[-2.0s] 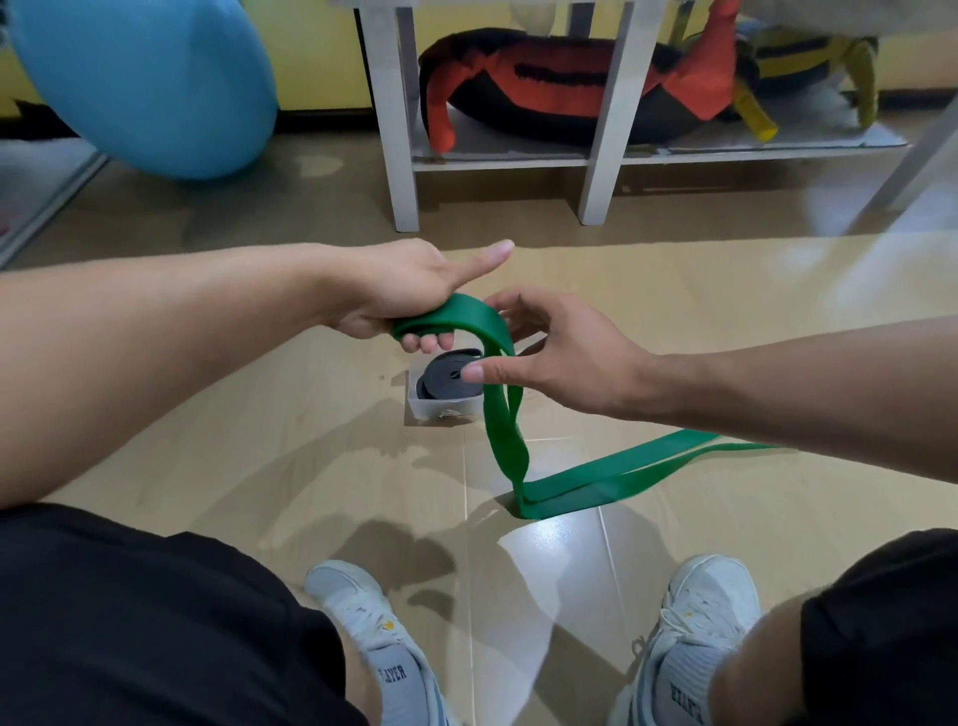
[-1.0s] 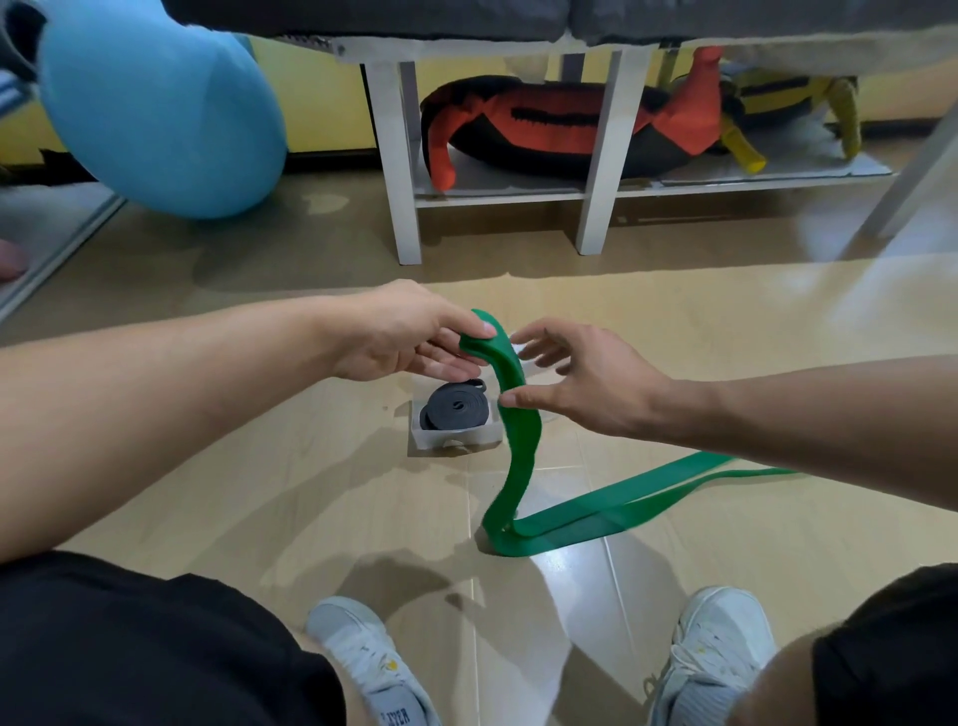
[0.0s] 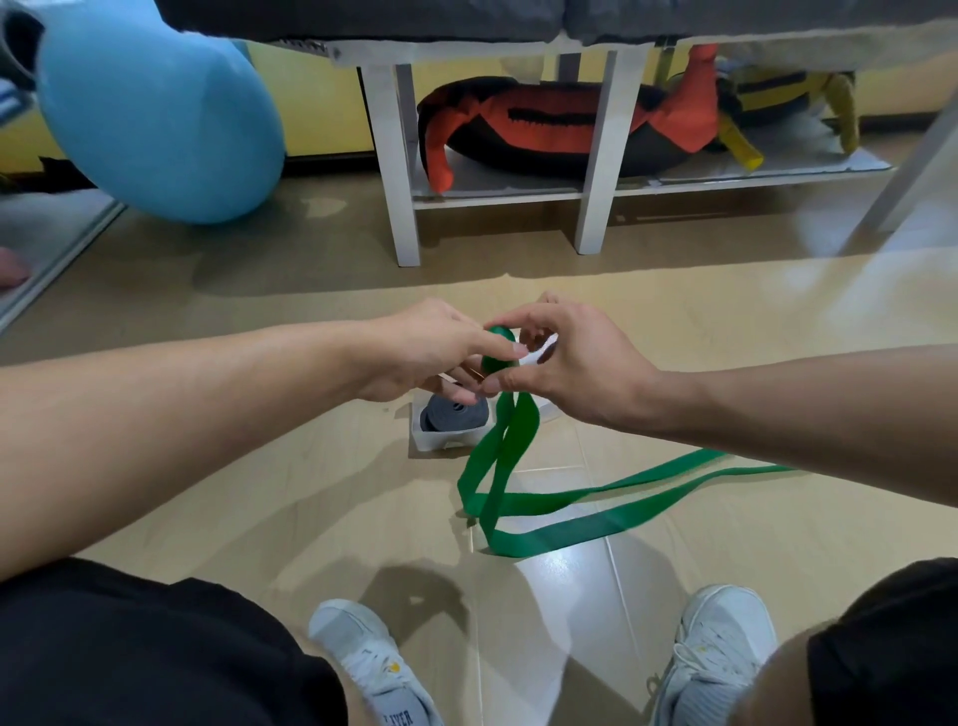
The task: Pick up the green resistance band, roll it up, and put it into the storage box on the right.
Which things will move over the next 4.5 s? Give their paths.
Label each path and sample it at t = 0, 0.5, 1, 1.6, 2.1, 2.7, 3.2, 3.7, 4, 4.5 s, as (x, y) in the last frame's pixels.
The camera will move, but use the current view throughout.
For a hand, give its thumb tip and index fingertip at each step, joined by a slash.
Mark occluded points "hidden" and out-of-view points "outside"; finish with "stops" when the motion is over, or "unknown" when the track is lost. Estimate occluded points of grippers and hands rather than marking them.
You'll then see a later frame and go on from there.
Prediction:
green resistance band: (515, 407) (507, 371) (494, 310) (510, 316) (509, 338) (517, 333) (517, 337) (505, 348) (503, 361) (511, 353)
left hand: (523, 350)/(515, 371) (514, 337)/(505, 355) (478, 296)/(499, 317) (495, 313)/(496, 323) (512, 334)/(503, 338) (506, 326)/(520, 341) (532, 368)/(522, 362) (516, 339)/(529, 334) (521, 351)/(515, 360) (531, 355)/(524, 373)
right hand: (487, 380)/(484, 323) (492, 392)/(494, 359) (495, 338)/(508, 296) (507, 337)/(511, 297) (490, 355)/(494, 309) (490, 350)/(490, 299) (492, 372)/(500, 338) (482, 368)/(492, 327) (485, 383)/(489, 352) (484, 381)/(497, 333)

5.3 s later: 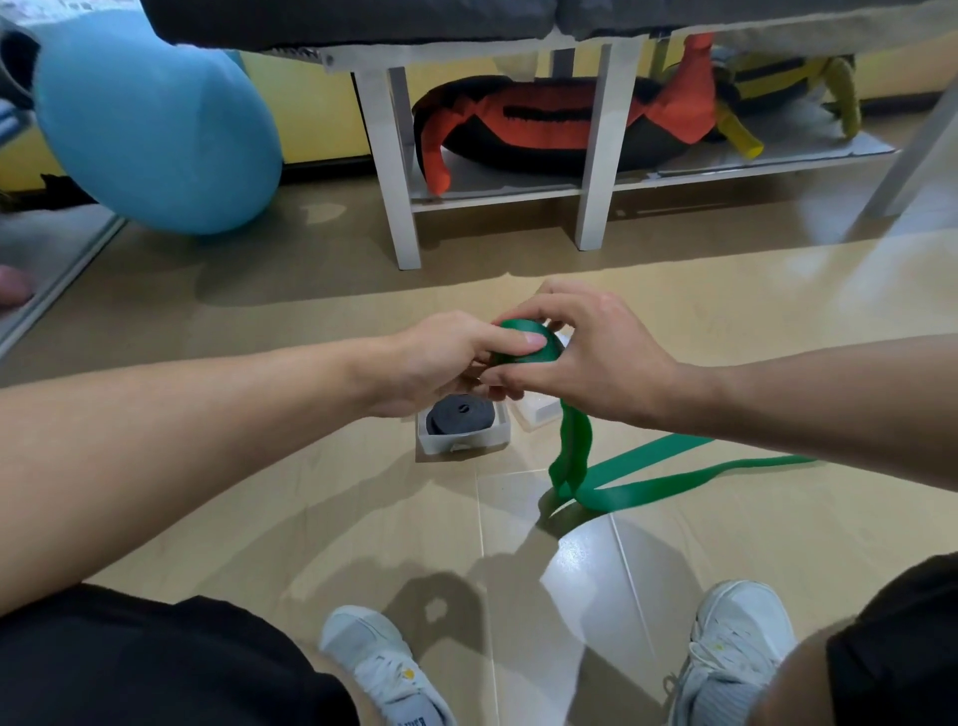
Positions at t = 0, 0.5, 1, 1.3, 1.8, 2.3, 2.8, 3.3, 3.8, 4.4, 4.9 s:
green resistance band: (528, 338) (517, 329) (518, 344) (523, 336) (524, 371) (523, 343) (532, 347) (513, 341) (520, 362) (520, 360) (525, 366)
left hand: (537, 339)/(538, 364) (504, 318)/(534, 341) (548, 358)/(519, 376) (530, 335)/(544, 350) (545, 366)/(529, 378) (524, 343)/(537, 352) (547, 350)/(526, 379) (497, 339)/(513, 358) (553, 362)/(508, 393) (528, 353)/(535, 376) (550, 356)/(528, 380)
right hand: (492, 373)/(494, 327) (488, 370)/(508, 327) (504, 379)/(506, 346) (493, 358)/(489, 298) (495, 384)/(486, 331) (491, 376)/(487, 325) (499, 381)/(507, 346) (497, 370)/(491, 324) (497, 388)/(505, 359) (499, 385)/(500, 353) (497, 385)/(493, 327)

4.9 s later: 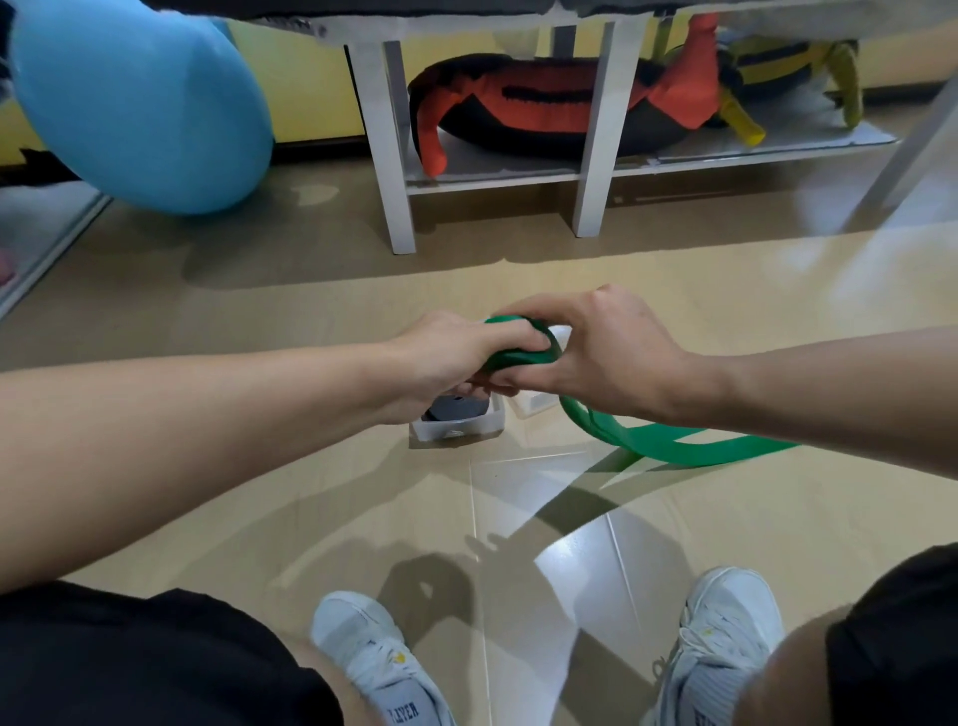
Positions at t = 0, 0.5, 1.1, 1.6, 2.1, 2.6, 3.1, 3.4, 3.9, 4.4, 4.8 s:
green resistance band: (524, 350) (524, 346) (523, 325) (514, 332) (511, 327) (515, 361) (522, 375) (521, 356) (520, 346) (523, 359) (521, 352)
left hand: (549, 341)/(526, 365) (543, 365)/(532, 371) (528, 315)/(535, 333) (555, 348)/(524, 361) (550, 336)/(524, 360) (540, 356)/(540, 367) (548, 372)/(540, 378) (556, 350)/(538, 372) (556, 369)/(557, 379) (553, 358)/(541, 370) (550, 340)/(523, 370)
right hand: (495, 370)/(491, 310) (499, 374)/(517, 358) (497, 366)/(506, 323) (493, 370)/(492, 326) (500, 351)/(513, 332) (496, 372)/(495, 344) (489, 410)/(477, 334) (489, 370)/(486, 331) (493, 396)/(477, 299) (503, 380)/(510, 348) (499, 381)/(495, 316)

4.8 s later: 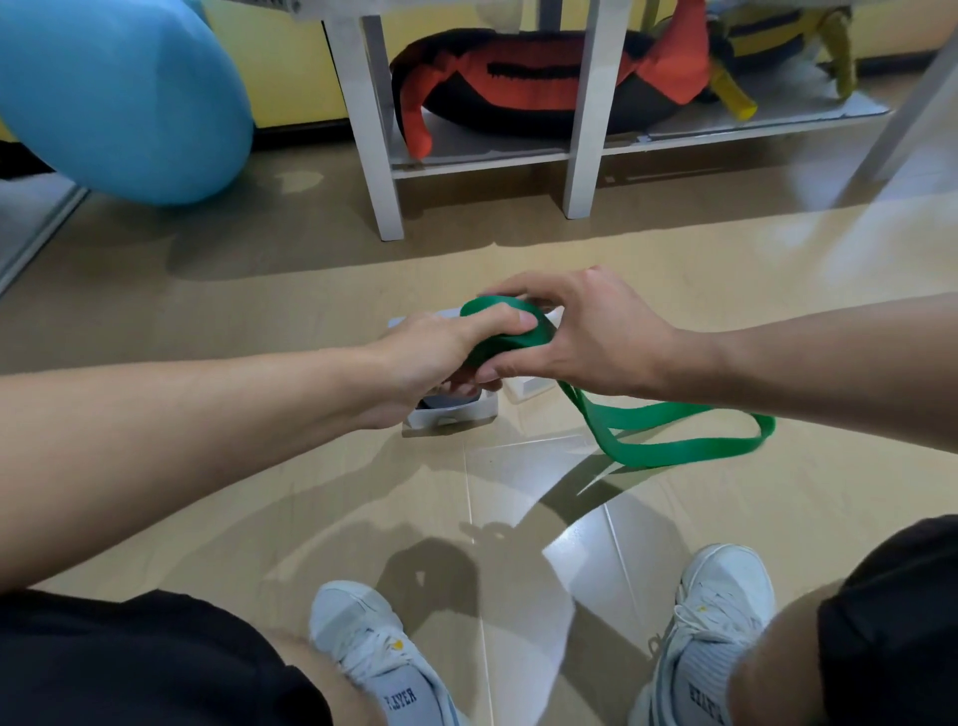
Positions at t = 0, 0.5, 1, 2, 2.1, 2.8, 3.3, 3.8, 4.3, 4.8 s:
green resistance band: (507, 335) (498, 324) (496, 339) (460, 284) (467, 271) (411, 325) (432, 349) (407, 378) (402, 399) (401, 398)
left hand: (536, 321)/(512, 354) (501, 303)/(499, 331) (524, 331)/(505, 345) (490, 273)/(470, 312) (486, 242)/(484, 293) (404, 292)/(448, 346) (442, 329)/(446, 348) (430, 371)/(427, 376) (440, 399)/(426, 403) (417, 382)/(427, 393)
right hand: (485, 365)/(481, 299) (501, 336)/(506, 306) (491, 354)/(516, 325) (423, 316)/(418, 230) (440, 292)/(433, 205) (422, 363)/(442, 312) (428, 369)/(431, 330) (409, 414)/(409, 361) (408, 430)/(410, 397) (402, 430)/(410, 382)

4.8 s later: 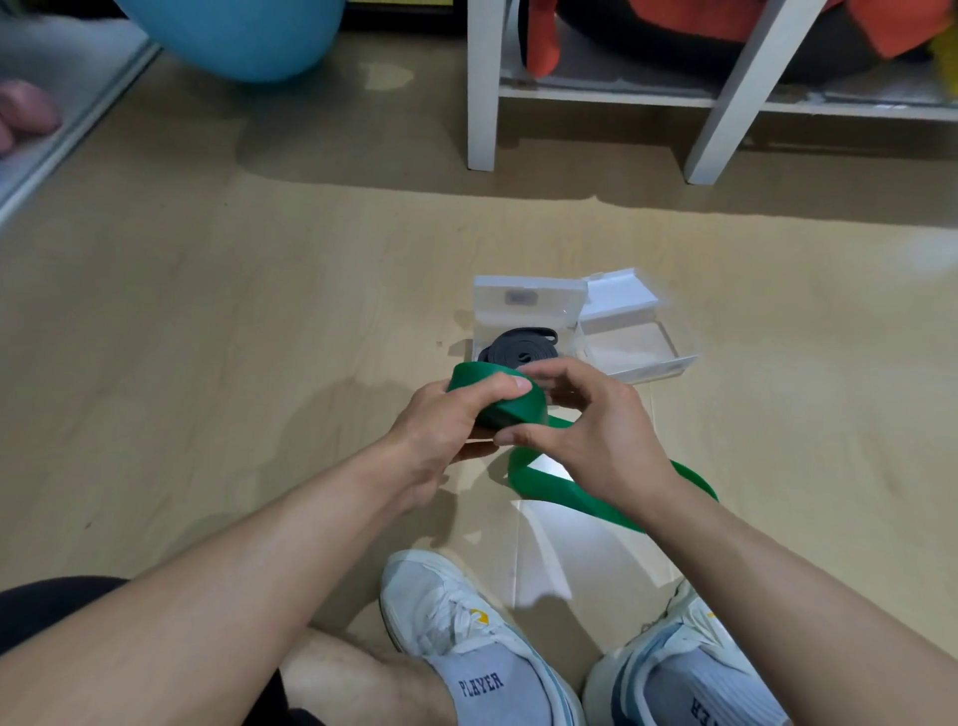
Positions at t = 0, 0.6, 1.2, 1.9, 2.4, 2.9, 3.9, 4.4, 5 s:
green resistance band: (498, 398) (516, 390) (500, 375) (509, 384) (511, 378) (507, 374) (520, 371) (507, 359) (505, 361)
left hand: (525, 388)/(524, 393) (533, 377)/(531, 391) (527, 367)/(521, 384) (521, 362)/(533, 386) (512, 347)/(529, 376) (528, 360)/(521, 394) (519, 337)/(537, 376) (501, 338)/(532, 378) (481, 329)/(536, 403)
right hand: (495, 439)/(515, 383) (506, 420)/(530, 382) (497, 419)/(521, 359) (500, 422)/(526, 375) (515, 408)/(572, 396) (501, 416)/(544, 321) (512, 397)/(527, 352) (510, 403)/(543, 335) (503, 407)/(550, 361)

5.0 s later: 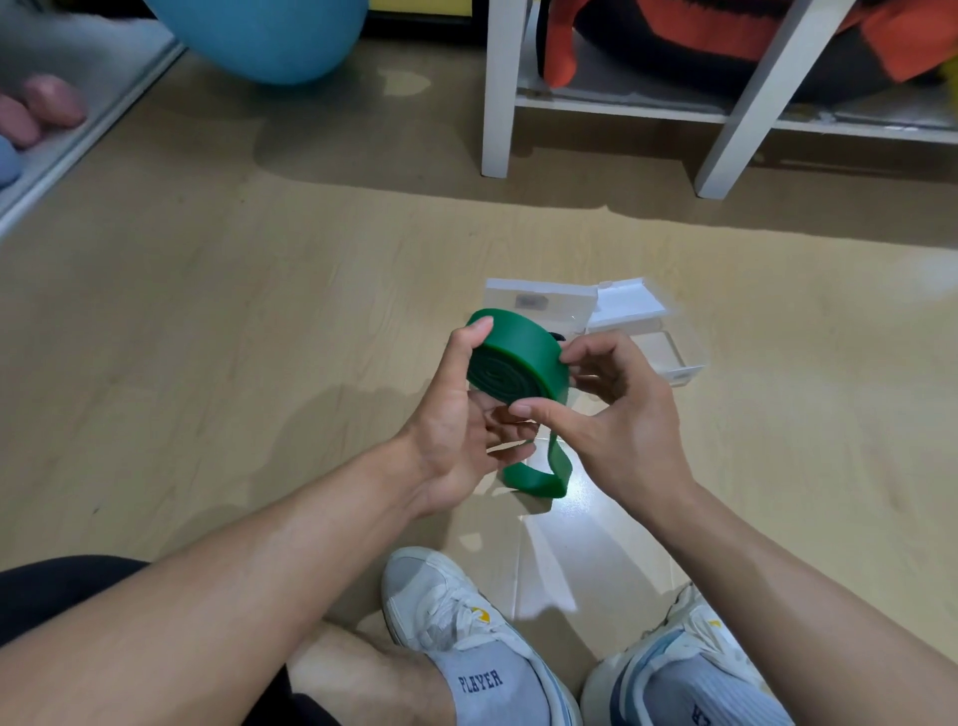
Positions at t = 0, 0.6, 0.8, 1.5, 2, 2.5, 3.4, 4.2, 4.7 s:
green resistance band: (518, 359) (522, 373) (515, 362) (513, 361) (512, 372) (528, 368) (535, 369) (539, 377) (530, 366)
left hand: (496, 327)/(547, 402) (535, 342)/(544, 381) (496, 321)/(546, 382) (502, 327)/(532, 369) (555, 359)/(532, 371) (488, 326)/(547, 389) (515, 338)/(550, 381) (499, 331)/(543, 392) (479, 318)/(550, 388)
right hand: (515, 403)/(562, 360) (514, 403)/(564, 363) (517, 399)/(560, 365) (519, 397)/(571, 373) (528, 401)/(573, 381) (525, 395)/(569, 381) (533, 389)/(584, 358) (545, 375)/(564, 329) (537, 384)/(557, 327)

